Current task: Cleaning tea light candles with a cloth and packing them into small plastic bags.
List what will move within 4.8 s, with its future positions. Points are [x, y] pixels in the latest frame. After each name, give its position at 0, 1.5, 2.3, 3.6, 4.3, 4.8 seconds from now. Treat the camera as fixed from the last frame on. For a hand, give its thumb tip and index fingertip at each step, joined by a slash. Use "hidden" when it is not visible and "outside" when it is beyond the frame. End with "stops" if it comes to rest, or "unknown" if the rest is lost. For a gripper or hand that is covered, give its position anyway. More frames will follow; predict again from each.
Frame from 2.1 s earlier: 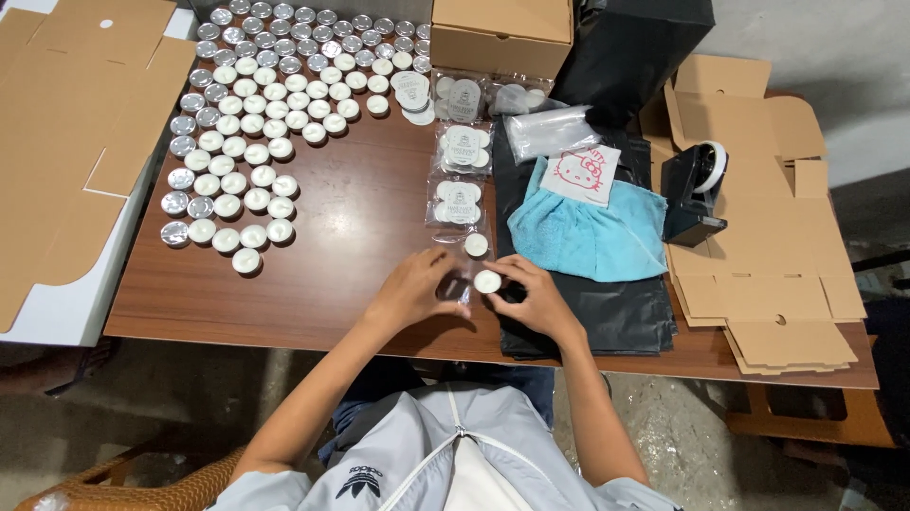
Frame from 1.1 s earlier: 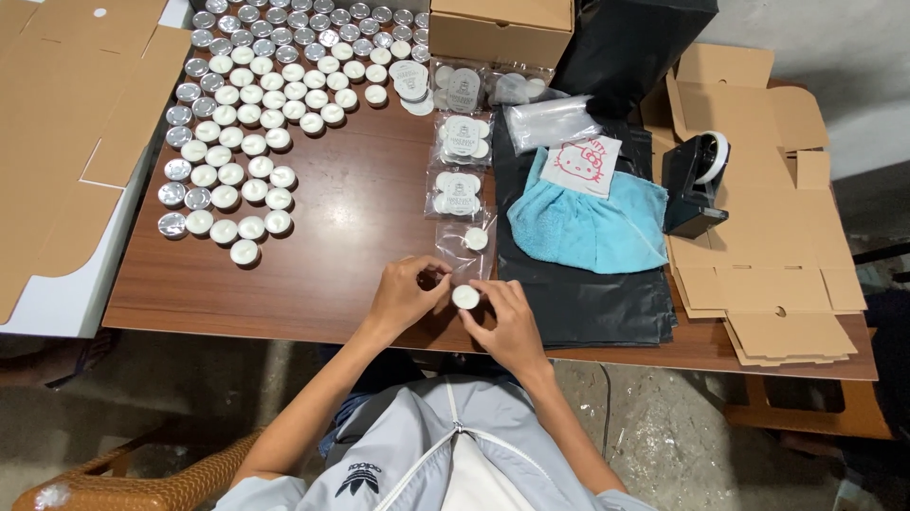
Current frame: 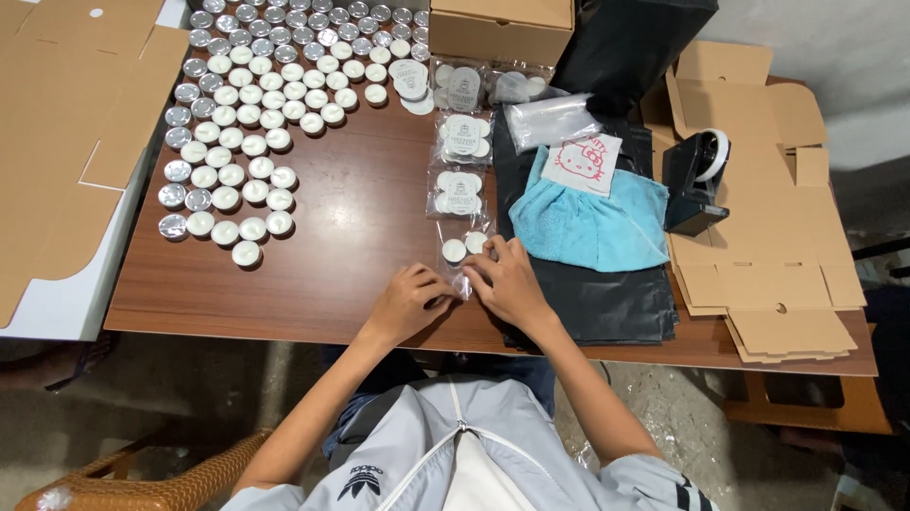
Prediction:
white tea light candle: [311, 122] [311, 122] [311, 122] [545, 227] [552, 222] [556, 213]
small clear plastic bag: [462, 261] [453, 269] [443, 271] stops
left hand: [449, 298]/[453, 295] [444, 308]/[446, 308] [362, 192]/[361, 176] [529, 245]/[536, 211] [525, 238]/[522, 213] [528, 240]/[522, 212]
right hand: [465, 270]/[469, 267] [463, 266]/[462, 249] [486, 257]/[472, 239] [542, 249]/[552, 218] [545, 232]/[548, 211] [545, 224]/[555, 205]

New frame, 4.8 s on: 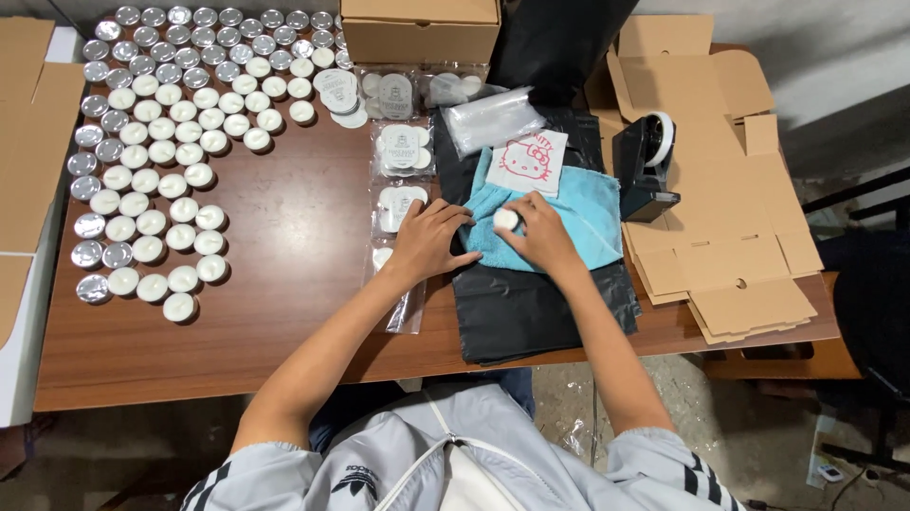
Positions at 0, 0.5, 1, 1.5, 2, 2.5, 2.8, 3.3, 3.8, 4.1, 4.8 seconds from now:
white tea light candle: [505, 220] [497, 217] [493, 235] [501, 231] [508, 211] [495, 233] [501, 238] [510, 221] [498, 229] [506, 232] [506, 223]
right hand: [496, 232]/[504, 211] [490, 231]/[493, 209] [490, 248]/[487, 226] [497, 243]/[493, 224] [501, 225]/[503, 201] [492, 244]/[493, 220] [494, 255]/[499, 225] [498, 233]/[511, 208] [490, 241]/[495, 217] [494, 243]/[503, 233] [499, 233]/[500, 210]

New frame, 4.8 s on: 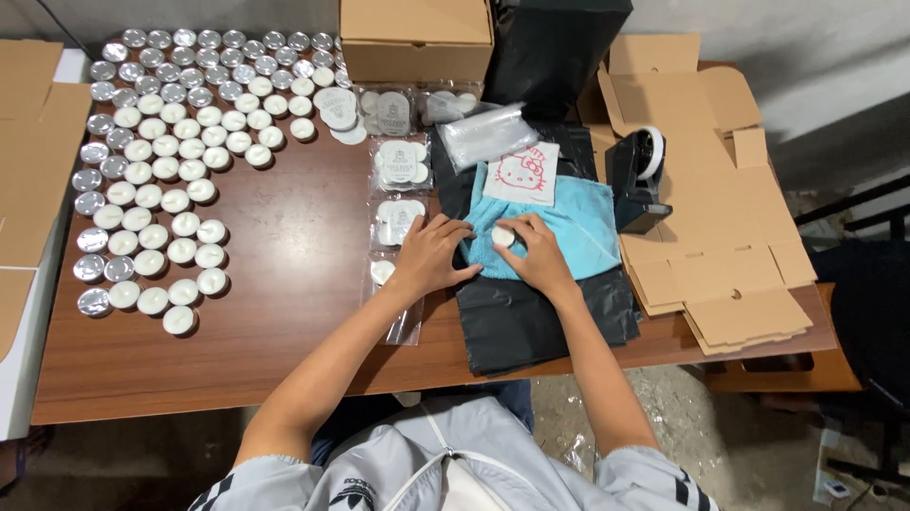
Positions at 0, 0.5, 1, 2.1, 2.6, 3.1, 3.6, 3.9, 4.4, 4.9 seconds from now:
white tea light candle: [503, 236] [504, 243] [505, 244] [500, 241] [398, 351] [418, 317] [411, 293] stops
white tea light candle: [259, 155] [259, 155] [259, 155] [259, 155] [259, 155] [259, 155] [259, 155] [259, 155] [257, 157] [286, 203]
left hand: [477, 265]/[472, 238] [477, 264]/[471, 238] [478, 265]/[471, 239] [384, 350]/[372, 297] [382, 329]/[373, 328] [398, 326]/[394, 326] [397, 325]/[392, 325] [386, 327]/[381, 327] [277, 187]/[260, 161] [299, 213]/[287, 195]
right hand: [497, 245]/[497, 223] [505, 241]/[498, 225] [502, 254]/[502, 228] [495, 257]/[499, 229] [398, 367]/[397, 351] [417, 330]/[425, 322] [409, 337]/[415, 319] [402, 344]/[412, 325] [501, 225]/[509, 220] [509, 224]/[515, 221]

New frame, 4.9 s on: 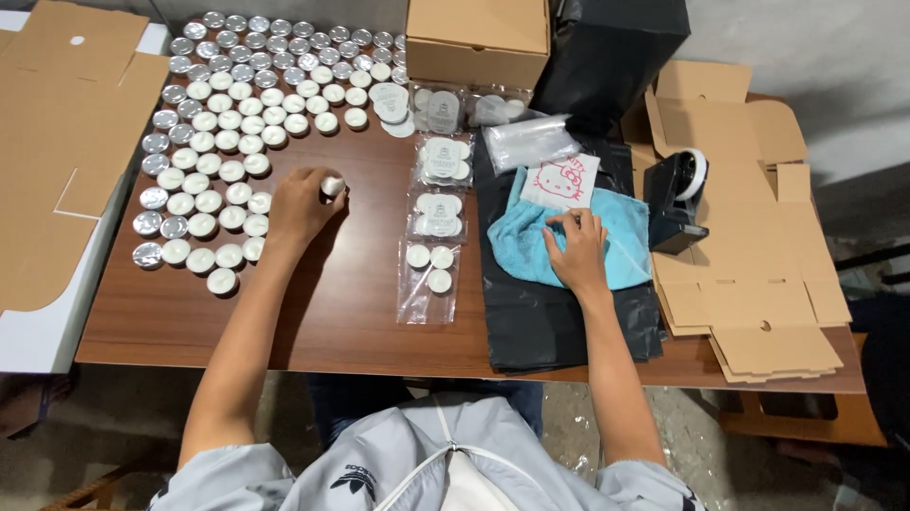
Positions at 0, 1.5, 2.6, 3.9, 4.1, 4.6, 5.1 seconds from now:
white tea light candle: [333, 186] [541, 237] [547, 236] [540, 238] [532, 241] [535, 241] [543, 237]
left hand: [344, 196]/[336, 177] [502, 256]/[501, 238] stops
right hand: [544, 229]/[550, 227] [531, 250]/[543, 231] [536, 240]/[540, 227] [530, 245]/[534, 228] [523, 250]/[525, 225] [527, 251]/[536, 229] [534, 245]/[544, 227]

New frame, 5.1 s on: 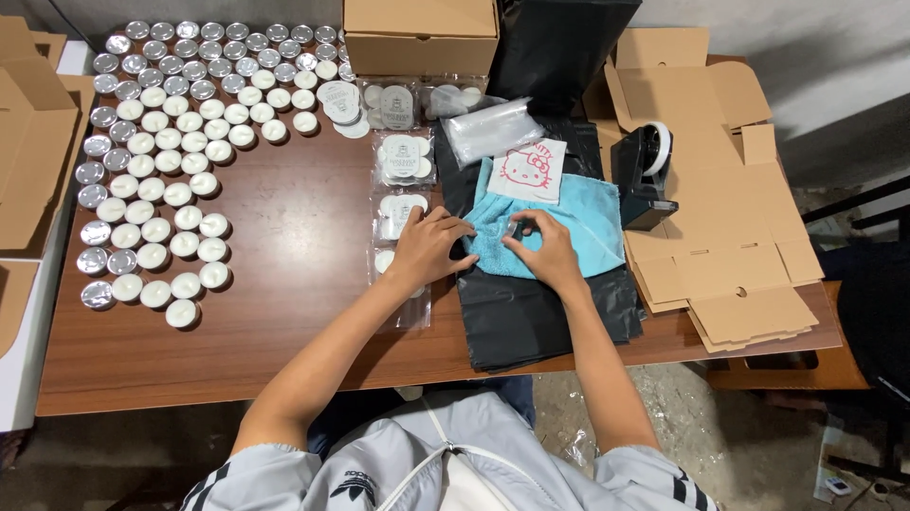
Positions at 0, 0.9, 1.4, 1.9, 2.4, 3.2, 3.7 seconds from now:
white tea light candle: [512, 230] [502, 237] [511, 230] [508, 230] [446, 311] [394, 319] [384, 289]
left hand: [474, 253]/[470, 235] [475, 254]/[471, 235] [475, 254]/[471, 236] [473, 255]/[471, 236] [382, 348]/[361, 304] [380, 319]/[375, 317] [386, 323]/[376, 322]
right hand: [503, 239]/[512, 219] [497, 253]/[501, 225] [505, 241]/[509, 218] [500, 240]/[503, 218] [449, 327]/[441, 297] [389, 331]/[399, 323] [396, 336]/[395, 320]

